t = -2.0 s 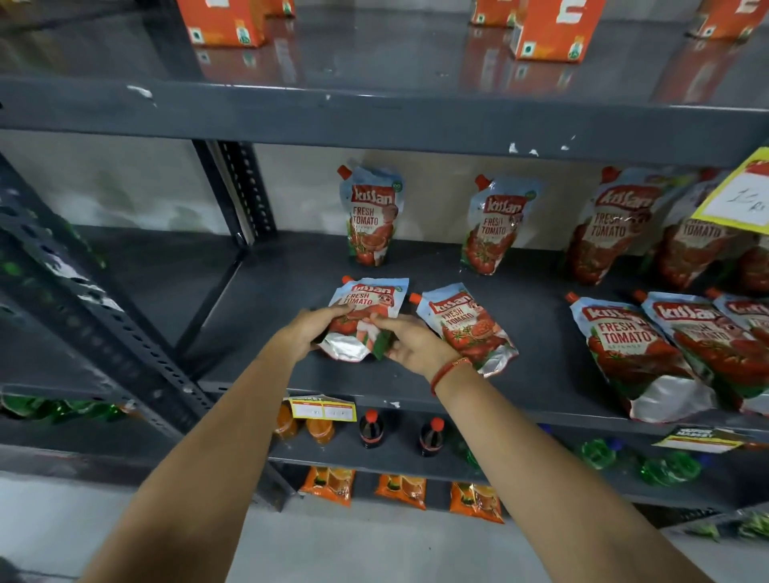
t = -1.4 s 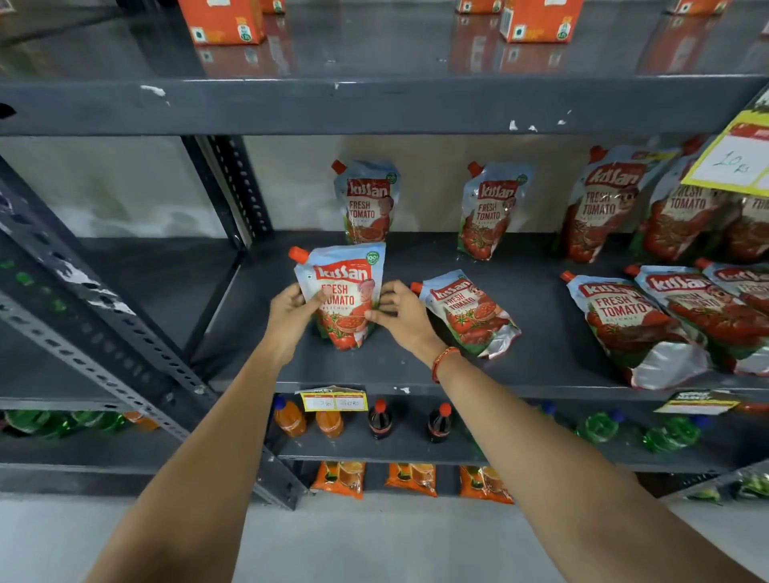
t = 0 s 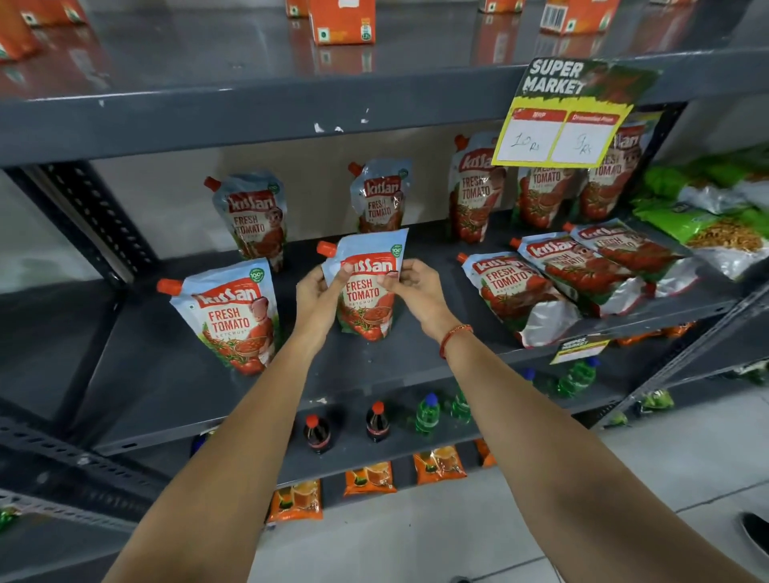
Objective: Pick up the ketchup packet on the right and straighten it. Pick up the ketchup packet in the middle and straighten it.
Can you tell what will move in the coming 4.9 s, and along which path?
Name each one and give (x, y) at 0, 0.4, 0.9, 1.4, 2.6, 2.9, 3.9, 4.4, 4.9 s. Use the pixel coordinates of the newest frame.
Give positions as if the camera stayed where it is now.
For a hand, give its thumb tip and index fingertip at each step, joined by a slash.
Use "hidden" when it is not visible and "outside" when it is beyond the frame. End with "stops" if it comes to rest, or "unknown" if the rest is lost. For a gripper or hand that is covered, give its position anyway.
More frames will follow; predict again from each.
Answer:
large Kissan ketchup pouch: (517, 296) (517, 296) (510, 297) (493, 297) (490, 251) stops
large Kissan ketchup pouch: (579, 272) (579, 272) (579, 272) (579, 272) (579, 272) (563, 272) (548, 281) (590, 230) (599, 233)
left hand: (350, 268)/(352, 261) (354, 288)/(360, 312) (485, 277)/(476, 286) (468, 284)/(459, 292) (485, 224)/(454, 222) (576, 251)/(550, 236) (531, 249)/(525, 264) (566, 201)/(553, 206) (586, 247)/(558, 253)
right hand: (379, 277)/(389, 270) (421, 239)/(430, 237) (541, 287)/(536, 283) (524, 259)/(514, 270) (568, 185)/(547, 194) (589, 240)/(591, 243) (581, 242)/(572, 253) (625, 180)/(625, 185) (656, 187)/(653, 200)

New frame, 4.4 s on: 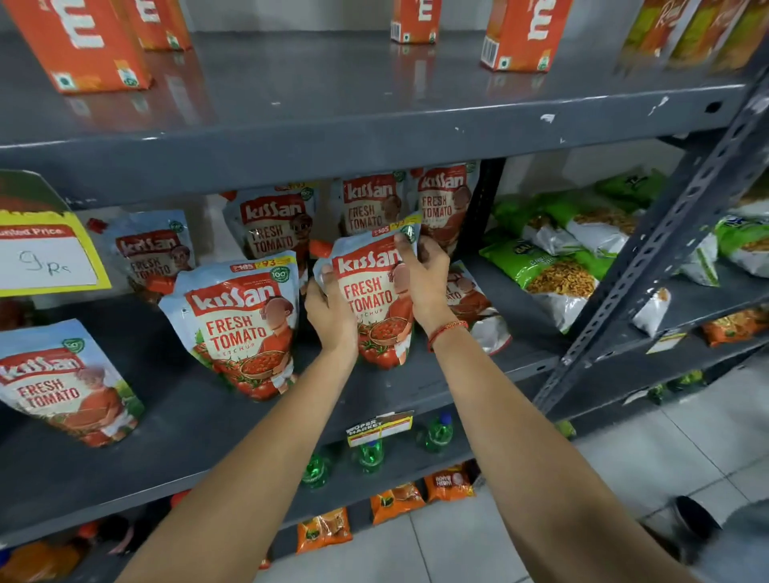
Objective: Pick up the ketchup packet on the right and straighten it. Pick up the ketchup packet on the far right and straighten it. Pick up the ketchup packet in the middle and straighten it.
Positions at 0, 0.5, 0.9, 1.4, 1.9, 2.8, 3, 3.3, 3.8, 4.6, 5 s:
large Kissan ketchup pouch: (375, 292) (381, 297) (379, 300) (379, 300) (379, 300) (379, 300) (379, 300) (379, 300) (379, 300) (382, 303) (420, 313)
large Kissan ketchup pouch: (473, 308) (473, 308) (460, 309) (461, 312) (490, 269) (500, 278) (508, 284) (513, 287) (526, 277) (528, 287) (528, 287)
left hand: (326, 265)/(331, 265) (358, 316)/(338, 321) (466, 305)/(438, 302) (474, 288)/(441, 308) (478, 248)/(485, 259) (508, 335)/(476, 307) (516, 342)/(485, 313) (520, 346)/(487, 317) (478, 349)/(472, 340) (387, 346)/(355, 328) (423, 365)/(391, 341)
right hand: (397, 237)/(396, 244) (432, 245)/(432, 259) (474, 269)/(484, 284) (477, 285)/(487, 297) (516, 234)/(515, 232) (521, 281)/(509, 280) (533, 286)/(517, 289) (540, 290)/(523, 296) (518, 322)/(544, 312) (390, 344)/(398, 315) (427, 355)/(431, 327)

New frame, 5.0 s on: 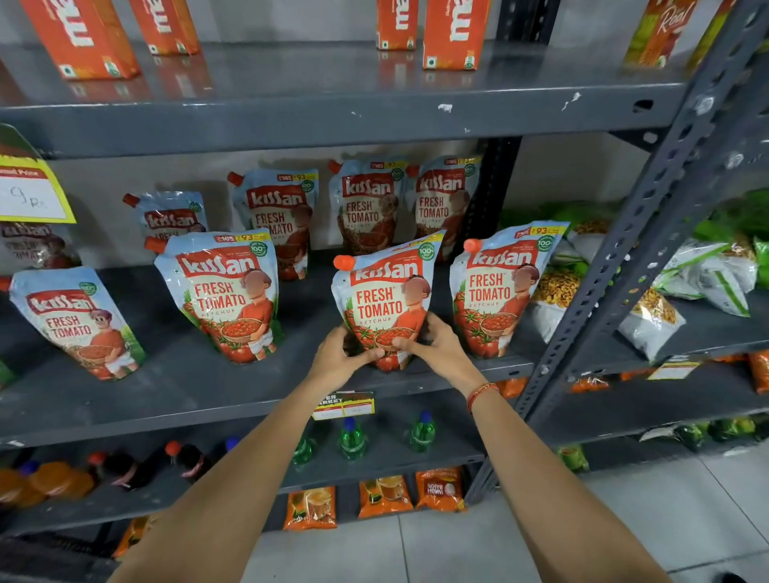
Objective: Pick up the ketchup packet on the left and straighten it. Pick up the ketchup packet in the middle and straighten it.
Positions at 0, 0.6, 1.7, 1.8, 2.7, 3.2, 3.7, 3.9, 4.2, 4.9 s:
large Kissan ketchup pouch: (225, 296) (225, 296) (225, 296) (225, 296) (244, 297) (296, 308) stops
large Kissan ketchup pouch: (387, 301) (397, 301) (406, 306) stops
left hand: (385, 350)/(363, 327) (358, 293)/(365, 285) (309, 325)/(314, 321) (264, 319)/(273, 321) (234, 349)/(229, 329) (282, 365)/(272, 344) (286, 365)/(274, 345) (277, 367)/(264, 353) (248, 360)/(247, 347) (80, 377)/(67, 343)
right hand: (389, 341)/(404, 318) (387, 359)/(408, 320) (399, 334)/(426, 330) (383, 331)/(405, 332) (243, 333)/(282, 306) (300, 343)/(322, 323) (299, 342)/(323, 326) (294, 344)/(324, 327) (294, 349)/(326, 340) (85, 372)/(126, 336)

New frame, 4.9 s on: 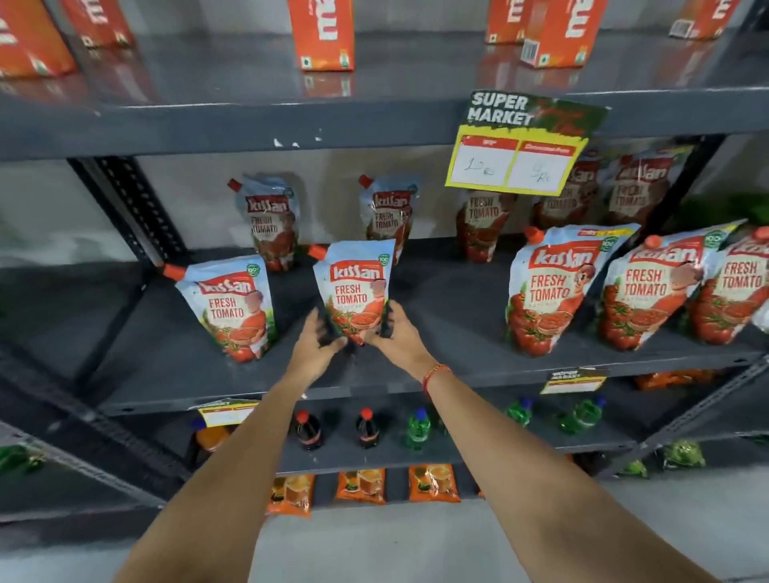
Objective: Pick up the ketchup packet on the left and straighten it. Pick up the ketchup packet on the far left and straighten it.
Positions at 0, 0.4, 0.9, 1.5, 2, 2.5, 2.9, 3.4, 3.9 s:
small Kissan ketchup pouch: (228, 308) (228, 308) (228, 308) (228, 308) (228, 308) (228, 308) (228, 308) (254, 313) (260, 319)
small Kissan ketchup pouch: (356, 290) (393, 301) (420, 307) (420, 308) (416, 307) (407, 308) stops
left hand: (348, 339)/(322, 309) (383, 347)/(372, 329) (410, 358)/(394, 341) (409, 358)/(394, 341) (388, 357)/(382, 341) (364, 348)/(359, 333) (205, 353)/(199, 349) (245, 356)/(232, 337) (249, 364)/(238, 342)
right hand: (360, 335)/(377, 305) (396, 337)/(410, 320) (424, 344)/(436, 326) (427, 347)/(445, 328) (416, 352)/(433, 340) (408, 355)/(414, 352) (253, 351)/(282, 317) (258, 353)/(276, 329) (268, 360)/(284, 338)

